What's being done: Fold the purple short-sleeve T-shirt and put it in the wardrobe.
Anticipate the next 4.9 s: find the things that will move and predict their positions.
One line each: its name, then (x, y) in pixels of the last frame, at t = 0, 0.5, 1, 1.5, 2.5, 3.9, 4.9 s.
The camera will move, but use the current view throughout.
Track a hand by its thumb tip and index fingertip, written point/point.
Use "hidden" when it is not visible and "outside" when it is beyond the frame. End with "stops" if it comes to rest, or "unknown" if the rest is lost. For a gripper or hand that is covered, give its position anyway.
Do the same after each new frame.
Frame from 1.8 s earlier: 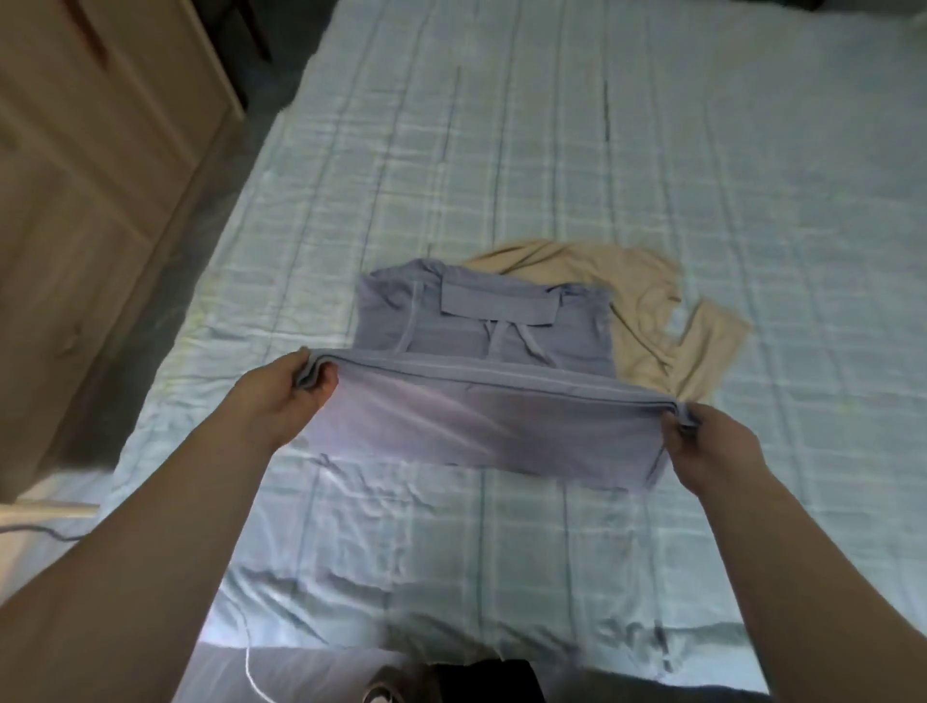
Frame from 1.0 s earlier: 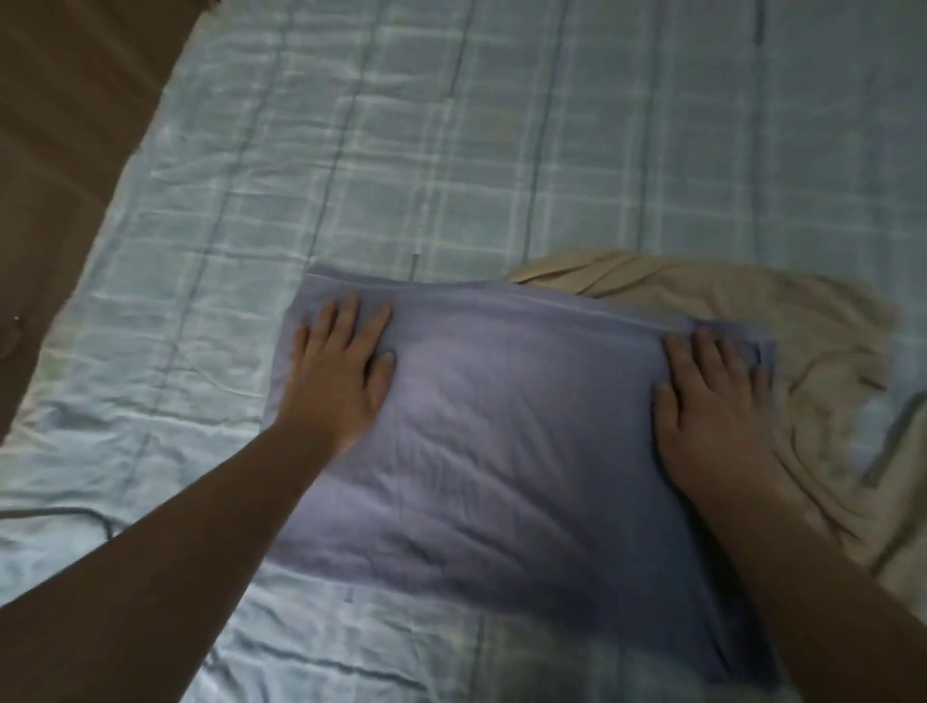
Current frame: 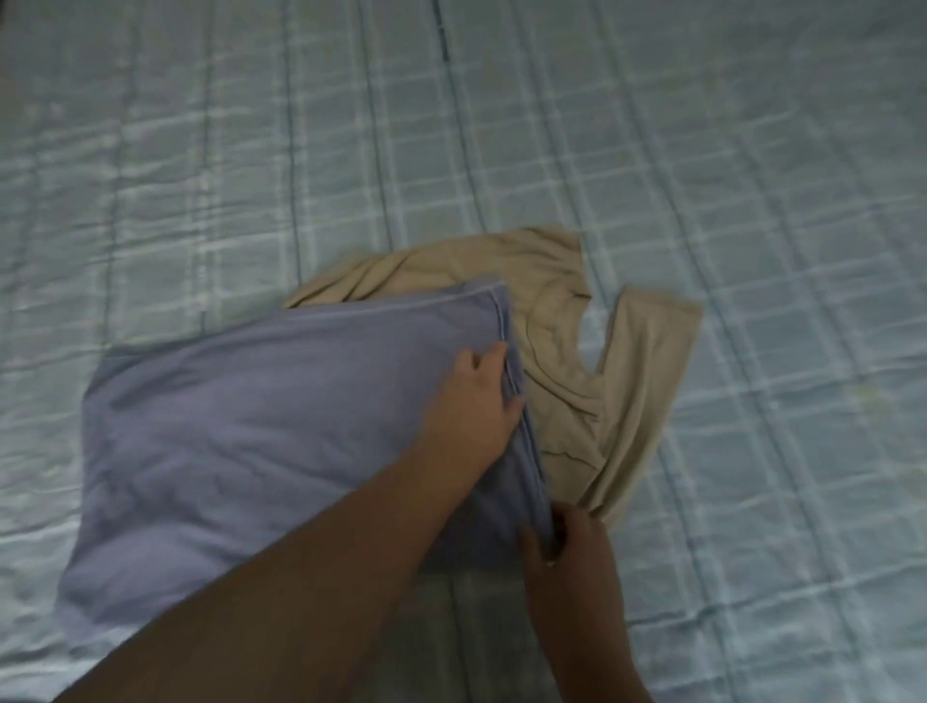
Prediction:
purple short-sleeve T-shirt: (311, 449) (317, 421) (296, 467) (80, 498) (7, 479) (145, 471) (218, 469)
left hand: (524, 387)/(500, 337) (497, 350)/(495, 295) (411, 314)/(403, 283) (55, 363)/(69, 354) (70, 306)/(80, 297) (140, 321)/(137, 311) (172, 454)/(176, 404)
right hand: (521, 533)/(538, 517) (483, 529)/(506, 503) (434, 562)/(446, 525) outside (21, 624)/(37, 553) (93, 640)/(79, 592) (235, 576)/(257, 514)

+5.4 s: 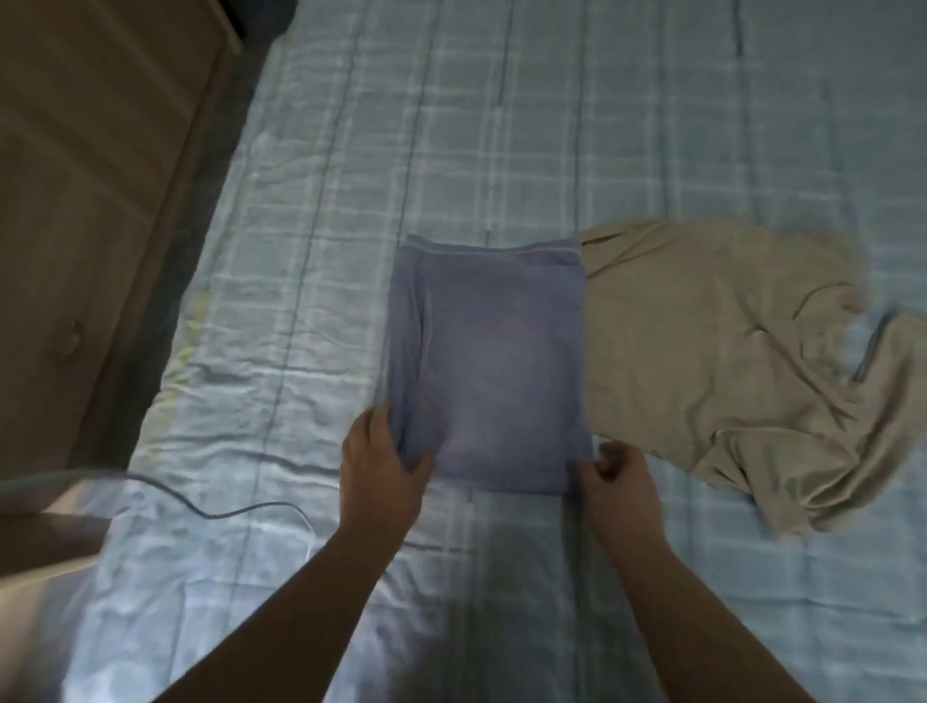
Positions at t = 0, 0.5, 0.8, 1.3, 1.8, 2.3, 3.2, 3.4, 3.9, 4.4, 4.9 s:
purple short-sleeve T-shirt: (490, 365) (499, 405) (489, 581) (491, 598) (497, 509) (494, 501) (481, 506) (397, 566) hidden hidden hidden
left hand: (430, 459)/(387, 415) (414, 492)/(416, 487) outside (363, 675)/(365, 641) (390, 466)/(393, 453) (450, 507)/(436, 456) (379, 487)/(378, 506) (255, 537)/(261, 568) unknown
right hand: (574, 461)/(594, 452) (593, 512)/(582, 515) outside (656, 667)/(640, 651) (593, 474)/(590, 457) (553, 520)/(559, 465) (574, 480)/(578, 487) (507, 510)/(521, 542) unknown

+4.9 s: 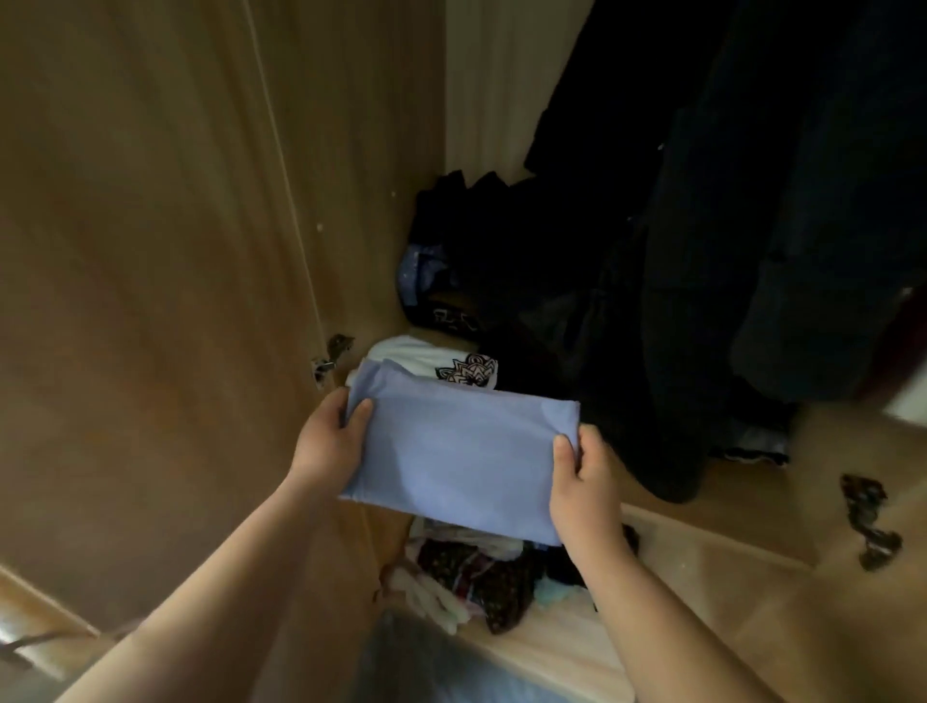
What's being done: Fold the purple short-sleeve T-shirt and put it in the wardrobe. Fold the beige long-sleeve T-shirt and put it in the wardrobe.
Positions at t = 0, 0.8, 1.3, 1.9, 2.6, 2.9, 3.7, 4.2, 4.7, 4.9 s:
purple short-sleeve T-shirt: (461, 454) (436, 367) (435, 366) (435, 380) (435, 380) (435, 380) (435, 380) hidden hidden hidden
left hand: (370, 398)/(368, 410) (391, 325)/(376, 314) (429, 350)/(432, 337) (428, 354)/(434, 341) (478, 492)/(476, 440) (494, 678)/(496, 585) unknown
right hand: (561, 435)/(557, 439) (492, 364)/(501, 365) (488, 358)/(506, 349) (448, 380)/(463, 355) (555, 539)/(578, 489) outside unknown

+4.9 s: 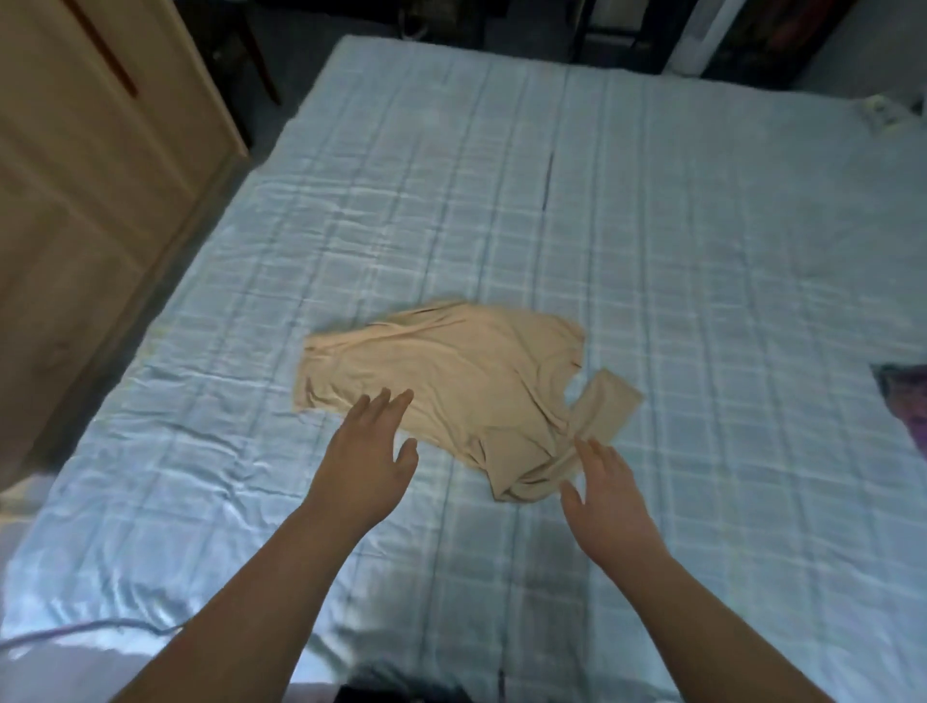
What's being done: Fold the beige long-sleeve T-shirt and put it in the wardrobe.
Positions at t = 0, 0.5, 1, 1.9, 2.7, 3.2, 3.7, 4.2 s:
beige long-sleeve T-shirt: (463, 384) (465, 379) (467, 381) (488, 385) (406, 444) outside outside outside
left hand: (413, 437)/(406, 390) (427, 411)/(434, 383) (493, 364)/(506, 345) (558, 305)/(550, 297) outside outside outside outside
right hand: (565, 485)/(581, 443) (532, 445)/(542, 418) (557, 408)/(573, 391) (560, 421)/(561, 417) (729, 520)/(681, 519) unknown

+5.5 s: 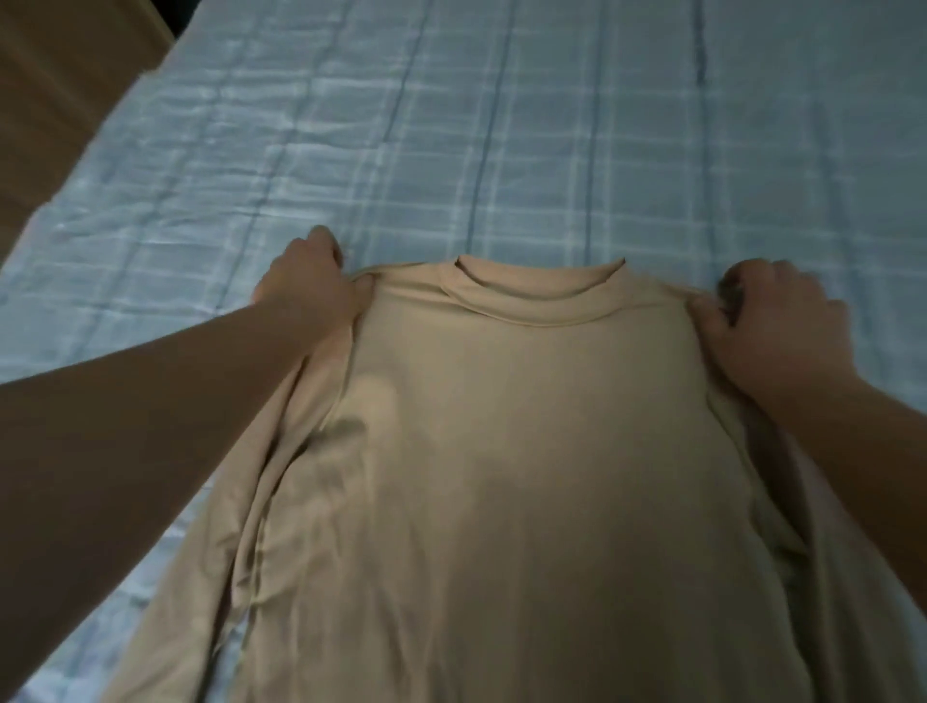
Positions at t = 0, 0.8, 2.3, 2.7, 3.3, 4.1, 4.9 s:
beige long-sleeve T-shirt: (521, 536) (497, 697) outside outside outside (753, 691) outside
left hand: (373, 276)/(339, 263) outside outside outside outside (847, 385)/(842, 384) (766, 383)/(794, 331)
right hand: (701, 299)/(733, 293) outside outside outside outside outside outside

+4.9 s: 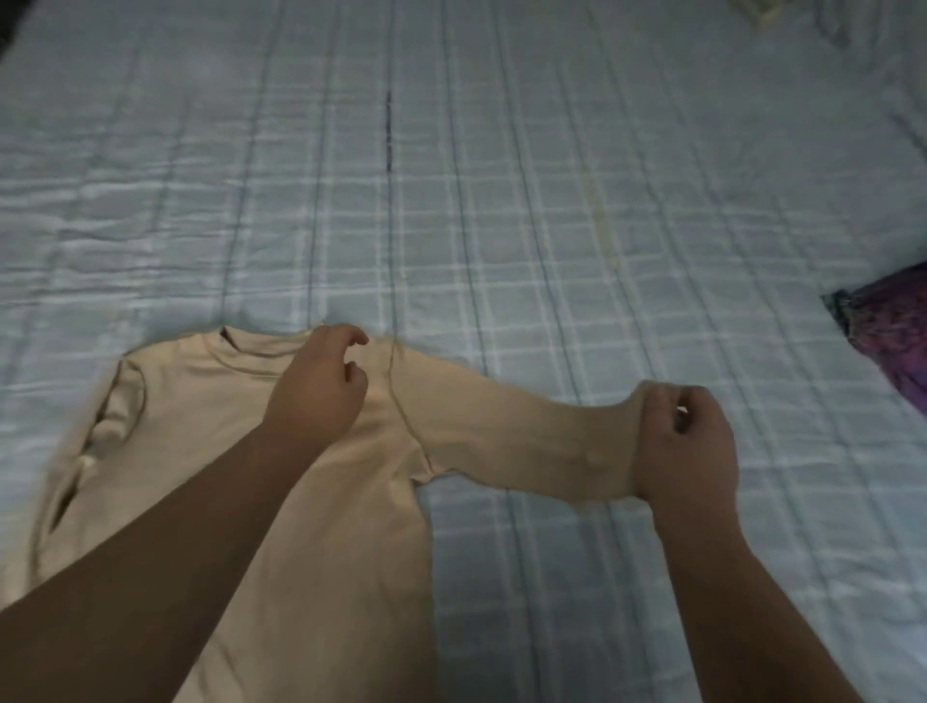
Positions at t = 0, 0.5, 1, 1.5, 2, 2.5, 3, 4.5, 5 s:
beige long-sleeve T-shirt: (268, 565) (132, 592) (139, 591) (85, 628) outside outside outside outside (240, 551)
left hand: (349, 367)/(361, 337) outside outside outside outside outside outside outside (207, 371)/(207, 353)
right hand: (656, 388)/(650, 414) (154, 371)/(166, 383) (87, 447)/(111, 438) outside/(23, 591) outside outside outside outside (325, 468)/(343, 407)

